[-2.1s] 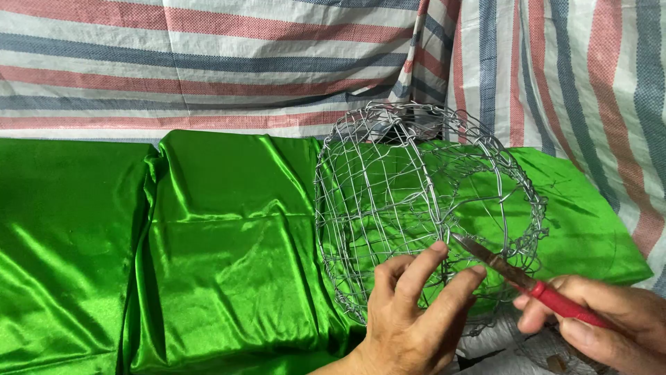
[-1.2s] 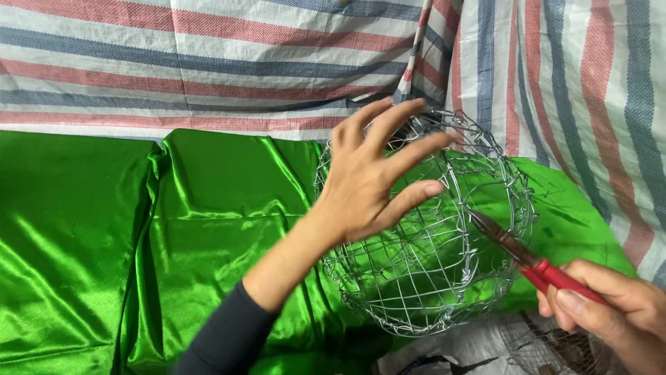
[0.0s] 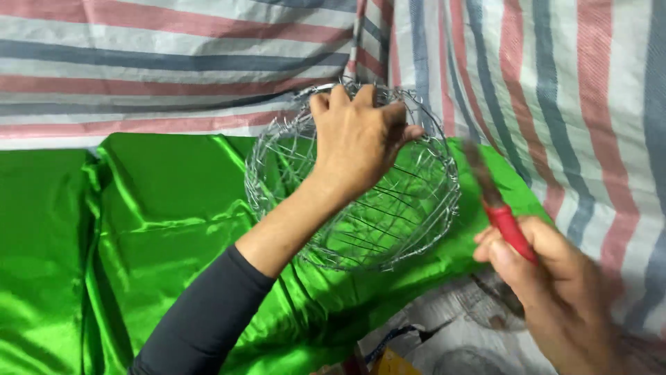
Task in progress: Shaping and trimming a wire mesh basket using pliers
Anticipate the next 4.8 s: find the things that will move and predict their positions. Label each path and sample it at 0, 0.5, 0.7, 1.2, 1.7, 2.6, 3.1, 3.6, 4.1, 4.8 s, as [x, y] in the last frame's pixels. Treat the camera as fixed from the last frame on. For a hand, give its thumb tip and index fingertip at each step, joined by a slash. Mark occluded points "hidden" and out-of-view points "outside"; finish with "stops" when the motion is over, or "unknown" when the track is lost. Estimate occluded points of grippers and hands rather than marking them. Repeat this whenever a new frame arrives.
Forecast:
red-handled pliers: [495, 208] [446, 201] [442, 202] [431, 199] [446, 199] [414, 196] [410, 194] [409, 193] [405, 197] [420, 210]
left hand: [424, 128]/[392, 120] [414, 136]/[386, 136] [411, 138]/[387, 131] [408, 136]/[380, 133] [405, 138]/[378, 137] [402, 128]/[373, 133] [401, 131]/[373, 133] [398, 130]/[374, 132] [400, 131]/[372, 135] [404, 134]/[377, 136]
right hand: [497, 253]/[481, 259] [432, 232]/[424, 227] [415, 239]/[428, 236] [416, 230]/[424, 241] [431, 219]/[440, 226] [387, 231]/[395, 219] [372, 236]/[390, 234] [370, 240]/[387, 227] [385, 229]/[391, 213] [412, 260]/[408, 247]

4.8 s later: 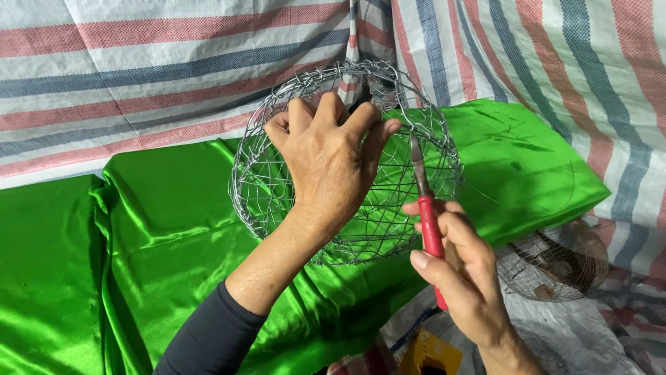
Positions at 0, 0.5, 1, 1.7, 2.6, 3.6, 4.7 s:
wire mesh basket: [346, 165] [347, 164] [349, 161] [350, 162] [346, 159] [343, 176] [361, 194]
red-handled pliers: [426, 202] [439, 206] [453, 198] [458, 204] [451, 192] [479, 190] [491, 210]
left hand: [396, 115]/[365, 122] [402, 118]/[368, 120] [408, 120]/[376, 124] [414, 120]/[380, 122] [414, 117]/[381, 122] [396, 113]/[358, 123] [393, 158]/[369, 152]
right hand: [419, 262]/[414, 247] [453, 260]/[426, 211] [451, 250]/[432, 224] [481, 254]/[446, 212] [437, 238]/[449, 244] [476, 244]/[479, 223] [558, 220]/[498, 224]

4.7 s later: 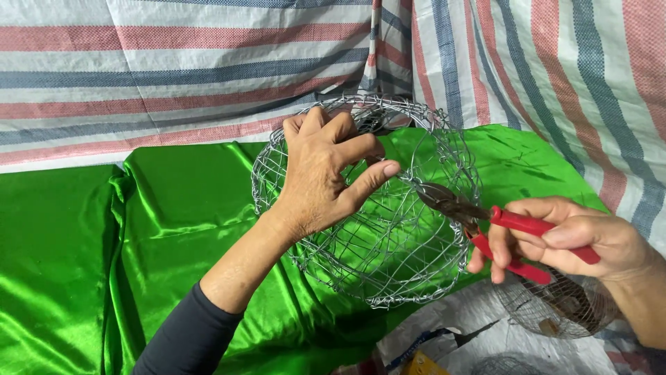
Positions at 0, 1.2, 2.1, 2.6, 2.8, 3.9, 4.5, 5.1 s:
wire mesh basket: [367, 200] [367, 201] [376, 212] [370, 209] [373, 209] [366, 203] [358, 185] [343, 169]
red-handled pliers: [489, 224] [425, 190] [405, 203] [521, 238] [519, 253] [478, 231] [449, 210] [421, 178]
left hand: [400, 168]/[378, 162] [403, 172]/[402, 156] [377, 145]/[417, 137] [402, 191]/[391, 165] [400, 193]/[388, 168] [401, 172]/[389, 149] [397, 143]/[378, 134] [366, 124]/[369, 113]
right hand: [551, 237]/[495, 238] [437, 204]/[455, 214] [428, 264]/[404, 218] [576, 245]/[554, 273] [572, 252]/[537, 279] [502, 266]/[495, 272] [440, 248]/[456, 260] [402, 209]/[416, 217]

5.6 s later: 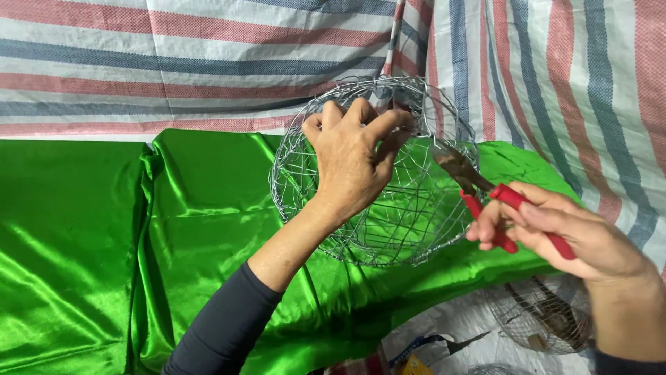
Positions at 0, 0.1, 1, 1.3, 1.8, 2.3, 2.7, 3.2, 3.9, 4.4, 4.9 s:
wire mesh basket: [375, 171] [375, 172] [386, 189] [382, 185] [385, 188] [390, 185] [380, 177] [376, 175] [393, 200] [496, 148] [361, 166]
red-handled pliers: [485, 195] [491, 198] [492, 207] [485, 211] [496, 228] [508, 202] [506, 207] [502, 202] [548, 214] [442, 176] [440, 174]
left hand: [400, 133]/[408, 119] [402, 133]/[408, 120] [420, 148]/[419, 137] [417, 145]/[417, 139] [420, 151]/[418, 142] [423, 154]/[425, 149] [419, 153]/[426, 151] [417, 150]/[422, 147] [432, 162]/[420, 138] [476, 237]/[469, 250] [312, 268]/[308, 275]
right hand: [519, 211]/[483, 218] [531, 212]/[494, 214] [519, 237]/[503, 233] [495, 245]/[510, 244] [520, 265]/[517, 279] [528, 265]/[516, 248] [535, 278]/[532, 260] [522, 250]/[517, 227] [557, 255]/[547, 245] [454, 177]/[445, 167] [426, 187]/[424, 197]

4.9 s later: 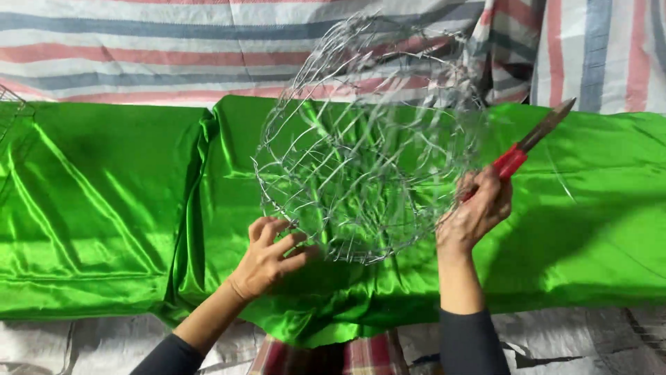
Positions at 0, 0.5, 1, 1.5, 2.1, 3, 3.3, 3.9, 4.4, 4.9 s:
wire mesh basket: [369, 141] [377, 144] [346, 160] [363, 167] [371, 142] [390, 163] [360, 172] [314, 217] stops
red-handled pliers: [515, 154] [534, 168] [522, 180] [516, 190] [542, 210] [494, 191] [466, 155] [512, 294] [386, 363] [345, 350]
left hand: [313, 247]/[309, 253] [223, 209]/[221, 195] [375, 133]/[373, 102] [367, 169]/[378, 152] [302, 169]/[278, 104] [324, 217]/[283, 165] [310, 250]/[263, 203] [302, 341]/[304, 338] [333, 264]/[331, 259] [310, 333]/[307, 325]
right hand: [490, 172]/[484, 185] [508, 186]/[516, 179] [495, 201]/[496, 187] [476, 192]/[497, 195] [523, 226]/[527, 219] [515, 187]/[505, 170] [471, 149]/[465, 143] [493, 309]/[495, 290] outside [360, 365]/outside

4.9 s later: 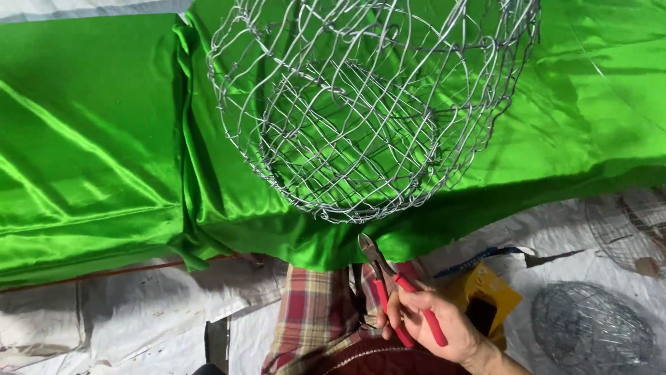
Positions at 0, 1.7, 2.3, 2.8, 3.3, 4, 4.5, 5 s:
wire mesh basket: [369, 96] [369, 96] [388, 81] [394, 82] [373, 93] stops
red-handled pliers: [391, 283] [412, 304] [418, 297] [423, 291] [418, 282] [413, 278] [416, 272] [418, 273]
left hand: [341, 280]/[337, 272] [257, 162]/[157, 74] outside outside unknown
right hand: [410, 295]/[399, 320] [425, 330]/[415, 336] unknown

